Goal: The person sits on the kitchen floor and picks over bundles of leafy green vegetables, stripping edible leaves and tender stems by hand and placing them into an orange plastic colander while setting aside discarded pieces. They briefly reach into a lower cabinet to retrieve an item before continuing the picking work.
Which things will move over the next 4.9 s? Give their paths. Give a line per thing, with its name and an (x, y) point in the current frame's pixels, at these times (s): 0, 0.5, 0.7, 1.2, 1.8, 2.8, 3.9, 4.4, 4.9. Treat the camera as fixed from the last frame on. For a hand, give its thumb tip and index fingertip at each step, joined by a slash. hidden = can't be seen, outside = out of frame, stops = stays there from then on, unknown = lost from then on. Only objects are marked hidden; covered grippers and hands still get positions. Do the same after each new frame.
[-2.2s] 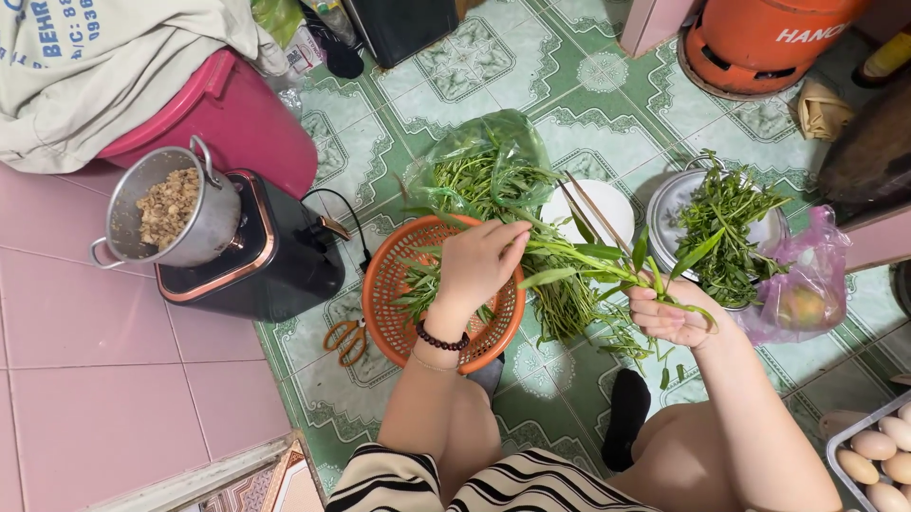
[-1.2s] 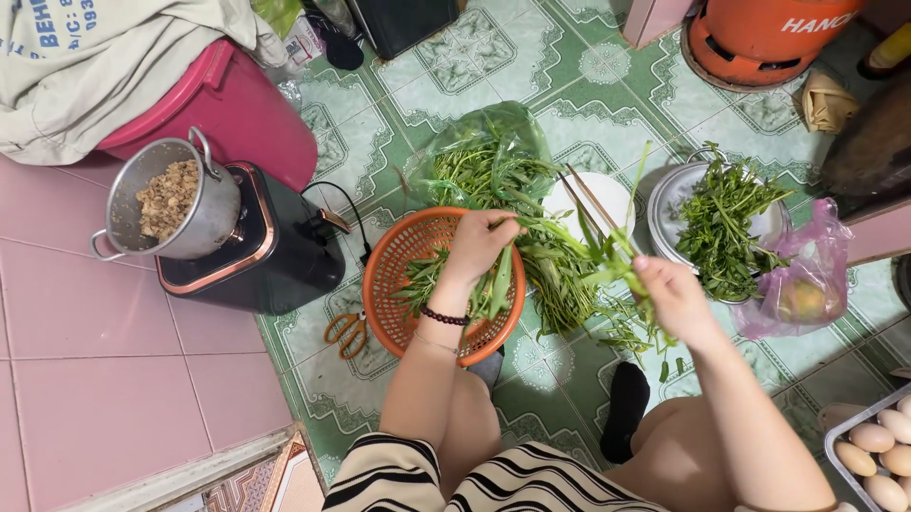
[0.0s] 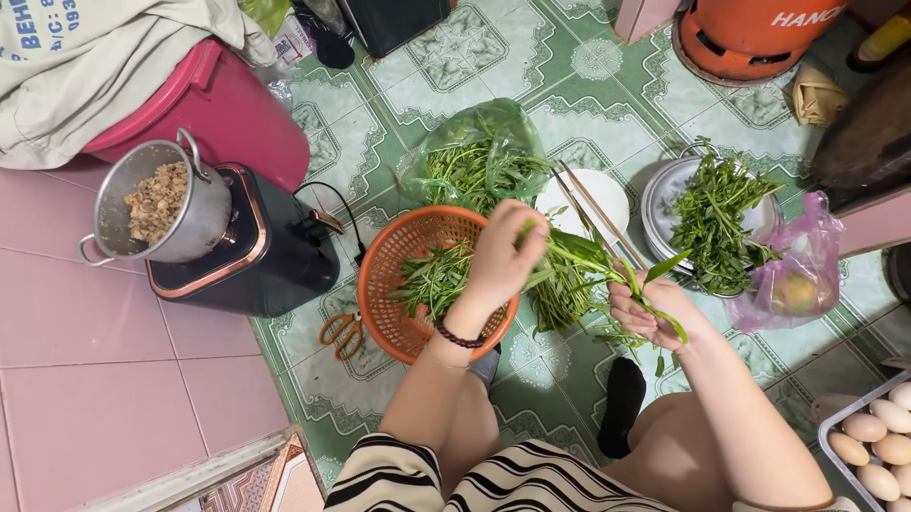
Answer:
small bunch of water spinach: (605, 265) (595, 263) (595, 271) (591, 276) (679, 244) (654, 339) stops
long leafy bunch of water spinach: hidden hidden hidden hidden hidden (543, 271) (560, 250) (595, 203) (634, 214)
left hand: (546, 238)/(544, 238) (565, 272)/(564, 264) (515, 245)/(517, 249) (531, 267)/(536, 249) (444, 214)/(440, 209) (445, 290)/(437, 275) (443, 289)/(442, 282) (561, 295)/(562, 259) (580, 299)/(585, 277)
right hand: (624, 270)/(633, 295) (623, 265)/(623, 301) (622, 269)/(633, 295) (616, 276)/(636, 297) (698, 254)/(712, 262) (560, 316)/(576, 302) (584, 291)/(584, 294) (610, 250)/(596, 260) (658, 261)/(666, 268)

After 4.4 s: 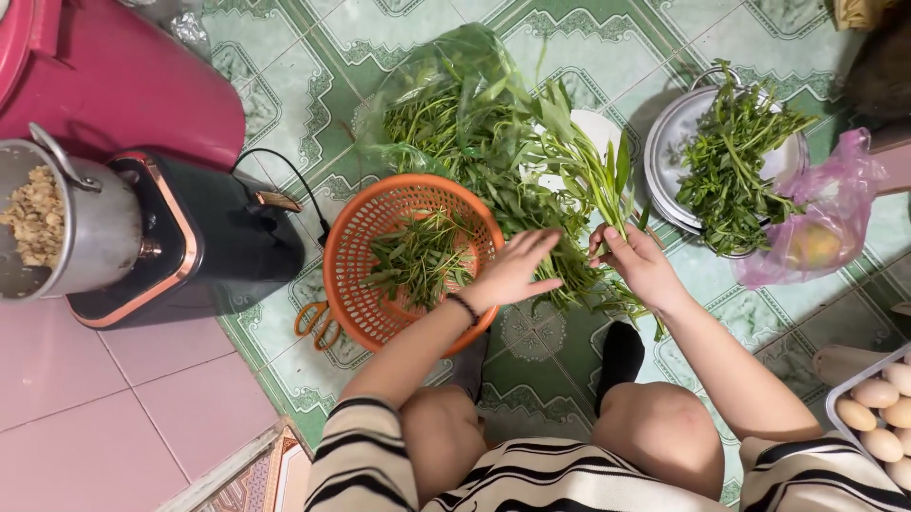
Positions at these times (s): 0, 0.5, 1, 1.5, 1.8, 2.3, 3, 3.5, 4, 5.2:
long leafy bunch of water spinach: (591, 174) (640, 190) (689, 257) (702, 218) (678, 213) (673, 196) (646, 224) (612, 267) (664, 263) (599, 280)
left hand: (555, 278)/(554, 236) (578, 296)/(582, 267) (598, 303)/(606, 282) (597, 325)/(593, 311) (589, 311)/(584, 301) (607, 314)/(602, 298) (566, 315)/(559, 306) (594, 317)/(595, 309) (570, 324)/(570, 302) (628, 366)/(627, 354)
right hand: (611, 231)/(594, 242) (669, 249)/(678, 252) (695, 300)/(687, 295) (675, 293)/(696, 277) (676, 272)/(681, 280) (689, 264)/(678, 281) (674, 289)/(670, 307) (651, 298)/(653, 321) (676, 285)/(667, 296) (636, 310)/(640, 322)

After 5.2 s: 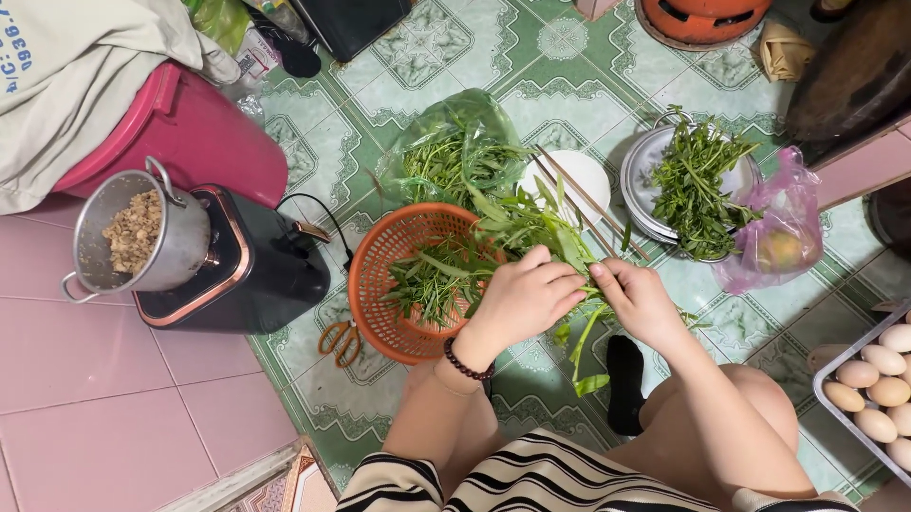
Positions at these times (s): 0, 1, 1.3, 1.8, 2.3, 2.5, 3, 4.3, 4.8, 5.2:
long leafy bunch of water spinach: (558, 239) (565, 238) (570, 241) (581, 228) (596, 214) (572, 226) (568, 249) (579, 261) (592, 255) (609, 243)
left hand: (580, 296)/(578, 285) (416, 223)/(422, 220) (544, 291)/(541, 280) (547, 257)/(550, 256) (479, 219)/(488, 222) (500, 240)/(494, 237) (547, 288)/(555, 272) (554, 275)/(557, 259) (454, 219)/(460, 217) (519, 253)/(516, 245)
right hand: (593, 269)/(600, 285) (603, 252)/(601, 279) (606, 251)/(602, 280) (614, 247)/(603, 271) (630, 241)/(614, 265) (621, 263)/(610, 279) (629, 273)/(625, 303) (633, 282)/(640, 314) (649, 268)/(660, 297) (652, 243)/(671, 278)

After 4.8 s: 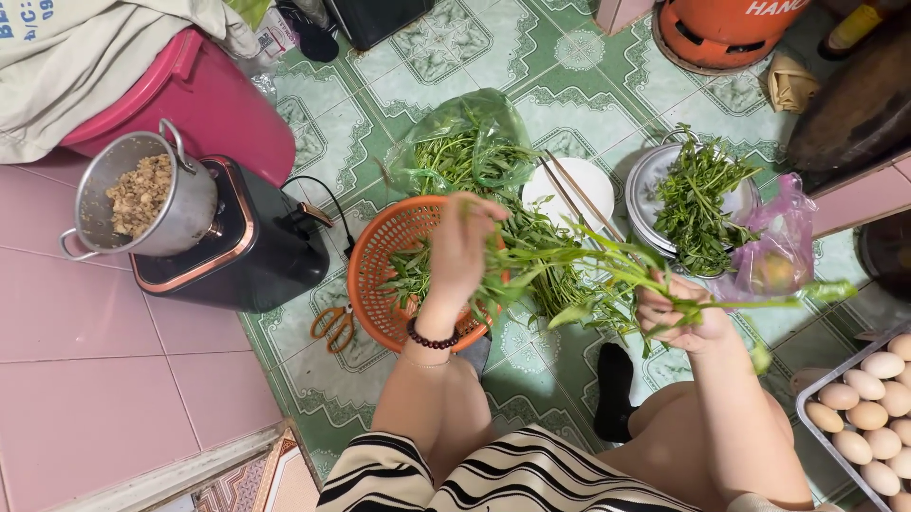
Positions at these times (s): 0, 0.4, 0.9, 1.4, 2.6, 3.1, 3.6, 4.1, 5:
long leafy bunch of water spinach: (605, 259) (624, 248) (608, 263) (608, 266) (588, 279) (578, 290) (604, 272) (620, 273) (607, 284)
left hand: (479, 209)/(484, 208) (541, 247)/(538, 240) (583, 285)/(586, 264) (561, 261)/(563, 255) (507, 245)/(513, 243) (559, 291)/(564, 272) (562, 302)/(561, 294) (562, 267)/(561, 259) (553, 279)/(551, 267)
right hand: (662, 276)/(670, 304) (667, 251)/(684, 286) (642, 272)/(655, 297) (629, 273)/(637, 296) (623, 308)/(636, 316) (608, 306)/(608, 293) (640, 270)/(633, 280) (654, 267)/(646, 291) (648, 286)/(630, 286)

